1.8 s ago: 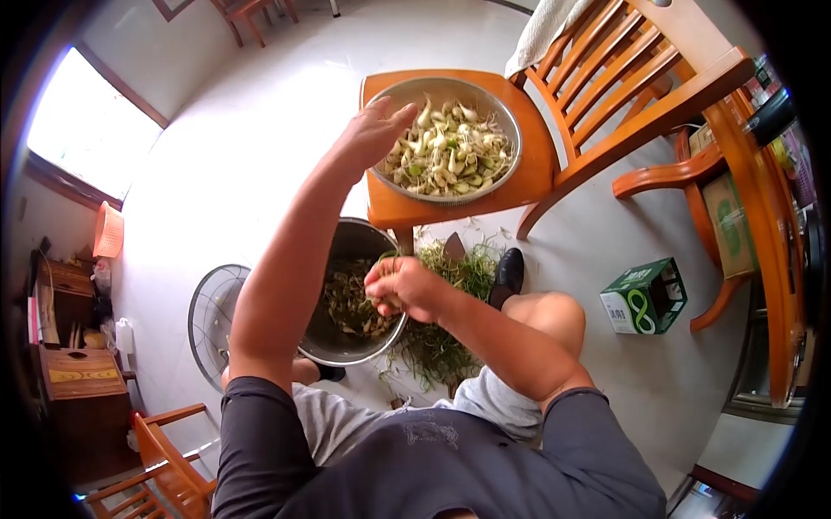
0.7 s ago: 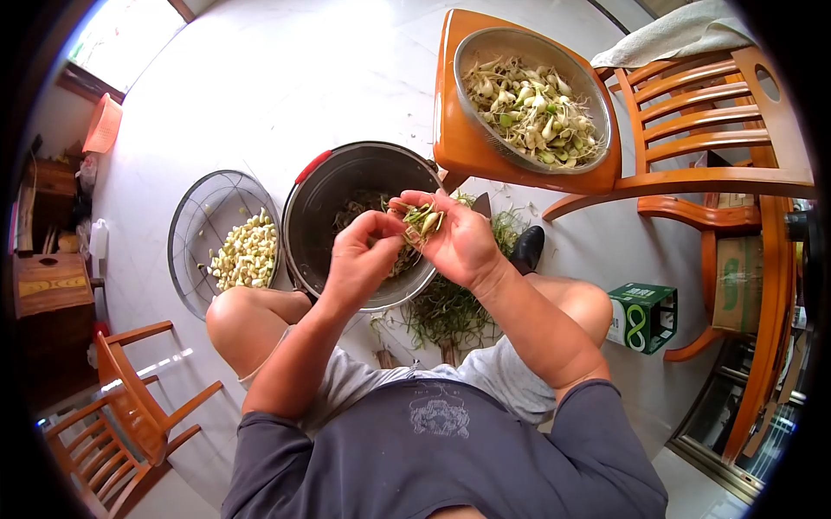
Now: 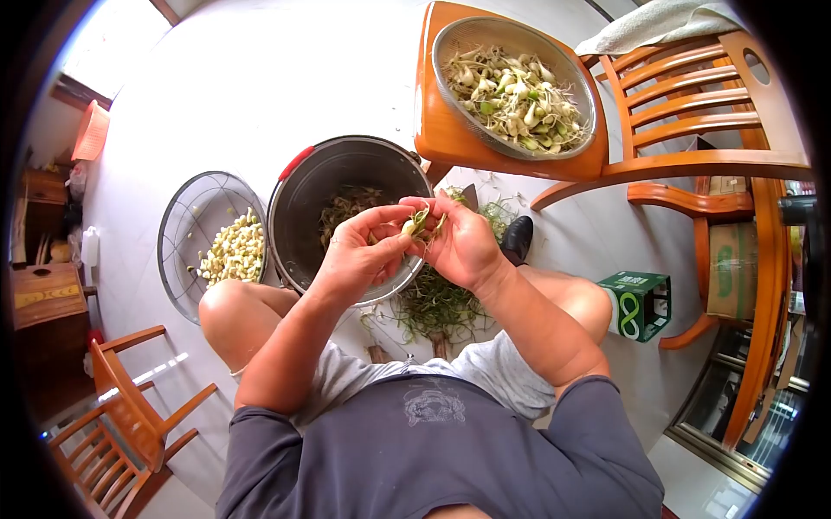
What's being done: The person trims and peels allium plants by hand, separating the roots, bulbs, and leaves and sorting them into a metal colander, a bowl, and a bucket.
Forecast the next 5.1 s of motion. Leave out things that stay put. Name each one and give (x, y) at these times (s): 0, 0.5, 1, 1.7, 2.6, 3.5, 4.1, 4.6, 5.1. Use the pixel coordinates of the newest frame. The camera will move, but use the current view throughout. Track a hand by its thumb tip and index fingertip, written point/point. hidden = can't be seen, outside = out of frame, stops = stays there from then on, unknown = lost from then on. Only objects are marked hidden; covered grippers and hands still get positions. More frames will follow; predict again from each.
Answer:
small bunch of allium bulbs with green stems: (418, 223) (460, 248) (448, 250) (471, 230) hidden hidden hidden hidden hidden
bunch of allium bulbs with green stems: hidden hidden hidden hidden hidden hidden (335, 243) (352, 235) (344, 230)
left hand: (408, 236)/(413, 211) (460, 256)/(464, 245) (451, 245)/(452, 242) (455, 228)/(459, 226) (437, 83)/(430, 102) (235, 205)/(232, 197) (279, 193)/(283, 197) (304, 215)/(313, 196) (319, 238)/(333, 223)
right hand: (442, 193)/(407, 204) (531, 223)/(527, 213) (482, 245)/(476, 242) (487, 234)/(482, 246) (463, 279)/(465, 274) (373, 266)/(374, 262) (347, 228)/(340, 215) (360, 208)/(342, 197) (353, 202)/(338, 188)

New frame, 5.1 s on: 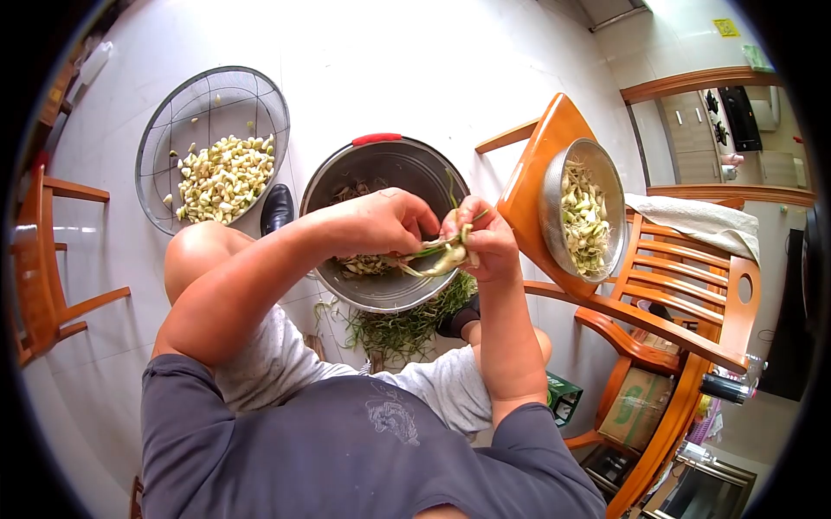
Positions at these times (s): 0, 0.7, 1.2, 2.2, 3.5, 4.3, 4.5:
bunch of allium bulbs with green stems: (445, 256) (455, 230) (463, 220) (443, 219) (458, 297) (487, 280) (476, 268)
left hand: (418, 247)/(428, 239) (438, 244)/(429, 232) (439, 237)/(426, 229) (452, 203)/(449, 206) (653, 220)/(609, 198) (476, 312)/(469, 299) (458, 298)/(444, 291)
right hand: (470, 240)/(466, 219) (469, 222)/(469, 207) (494, 221)/(499, 203) (458, 223)/(445, 231) (453, 311)/(453, 314) (504, 261)/(492, 262) (494, 252)/(480, 250)

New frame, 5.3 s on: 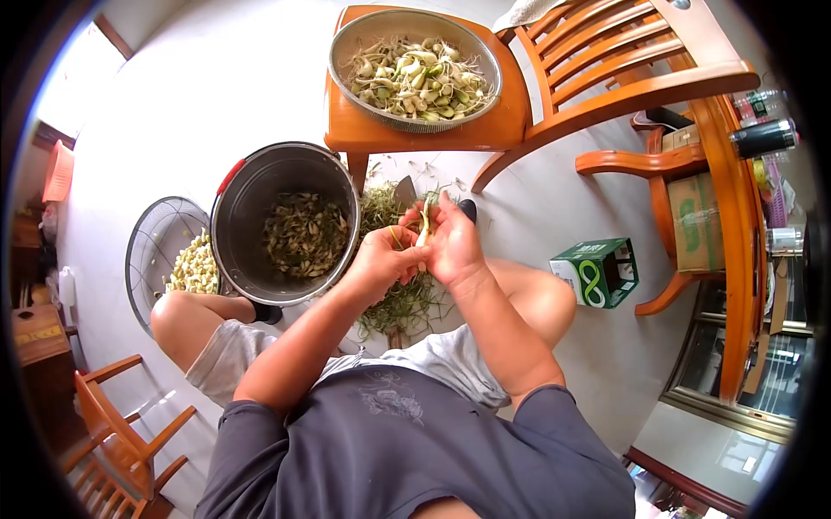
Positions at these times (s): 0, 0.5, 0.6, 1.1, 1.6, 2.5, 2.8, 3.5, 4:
bunch of allium bulbs with green stems: (422, 231) (389, 248) (376, 249) (369, 244) (433, 124) hidden hidden hidden hidden
left hand: (430, 246)/(423, 252) (377, 251)/(388, 249) (370, 248)/(380, 246) (366, 243)/(378, 243) (348, 206)/(352, 217) (178, 224)/(178, 217) (171, 230)/(169, 215) (215, 187)/(226, 195) (214, 185)/(252, 199)
right hand: (445, 195)/(422, 207) (403, 235)/(394, 241) (395, 258)/(399, 255) (368, 260)/(369, 235) (429, 130)/(431, 114) (299, 241)/(294, 233) (296, 265)/(288, 247) (260, 205)/(258, 199) (259, 195)/(251, 189)

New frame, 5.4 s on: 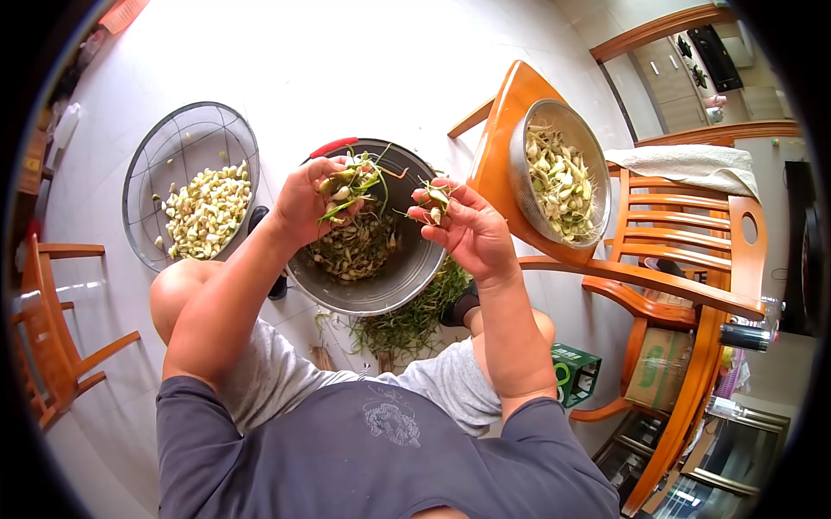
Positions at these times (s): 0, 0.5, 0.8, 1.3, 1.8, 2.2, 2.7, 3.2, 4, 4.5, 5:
large bunch of allium bulbs with green stems: (348, 184) (370, 183) (377, 183) (385, 182) (388, 186) (409, 203) (457, 242) (438, 261) (429, 297) (431, 287) (428, 273)
left hand: (339, 160)/(358, 165) (356, 162)/(372, 160) (365, 168)/(379, 167) (375, 164)/(386, 164) (379, 167)/(391, 168) (412, 160)/(425, 184) (486, 210)/(495, 215) (470, 236)/(464, 242) (465, 273)/(460, 284) (467, 264)/(461, 276) (456, 247)/(451, 258)
right hand: (455, 203)/(436, 183) (549, 176)/(547, 166) (622, 164)/(617, 157) (617, 170)/(612, 164) (627, 173)/(626, 167) (605, 176)/(613, 164) (533, 190)/(539, 172) (529, 204)/(535, 187) (480, 284)/(472, 266) (552, 226)/(547, 216) (587, 189)/(589, 192)

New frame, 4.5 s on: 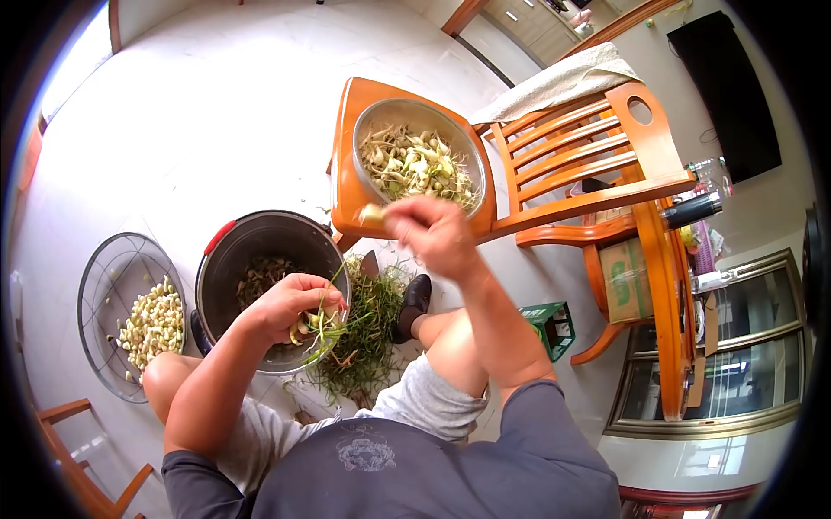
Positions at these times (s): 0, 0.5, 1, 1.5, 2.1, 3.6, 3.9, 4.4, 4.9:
large bunch of allium bulbs with green stems: (318, 324) (313, 313) (316, 311) (315, 298) (315, 290) (292, 303) (282, 279) (280, 285) (291, 290)
left hand: (338, 291)/(340, 303) (326, 281)/(328, 292) (334, 278)/(333, 290) (323, 263)/(330, 274) (312, 253)/(325, 265) (286, 258)/(291, 274) (267, 242)/(268, 255) (268, 241)/(272, 260) (282, 239)/(292, 258)
right hand: (392, 222)/(385, 216) (448, 163)/(454, 165) (446, 168)/(452, 170) (487, 181)/(487, 182) (327, 294)/(327, 269) (299, 306)/(298, 292) (336, 251)/(322, 249) (402, 200)/(387, 188) (302, 274)/(300, 261)

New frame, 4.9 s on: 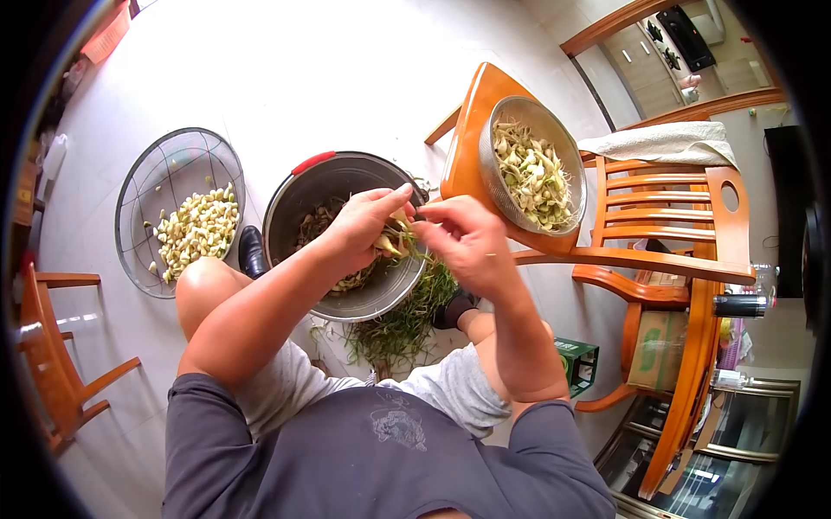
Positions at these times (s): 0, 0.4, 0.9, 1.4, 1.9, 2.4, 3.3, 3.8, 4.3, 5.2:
large bunch of allium bulbs with green stems: (395, 239) (391, 242) (398, 232) (392, 243) (394, 242) (370, 241) (440, 262) (433, 246) (431, 249) (437, 236)
left hand: (406, 186)/(407, 207) (408, 192)/(409, 211) (406, 188)/(408, 207) (404, 208)/(405, 208) (410, 242)/(411, 234) (380, 219)/(379, 220) (459, 256)/(457, 249) (447, 229)/(447, 223) (446, 229)/(447, 218) (449, 205)/(454, 214)
right hand: (423, 227)/(424, 213) (407, 233)/(409, 229) (426, 220)/(418, 218) (420, 228)/(401, 232) (419, 244)/(416, 250) (492, 287)/(490, 292) (453, 275)/(448, 285) (451, 251)/(440, 258) (426, 266)/(419, 272) (450, 288)/(458, 265)

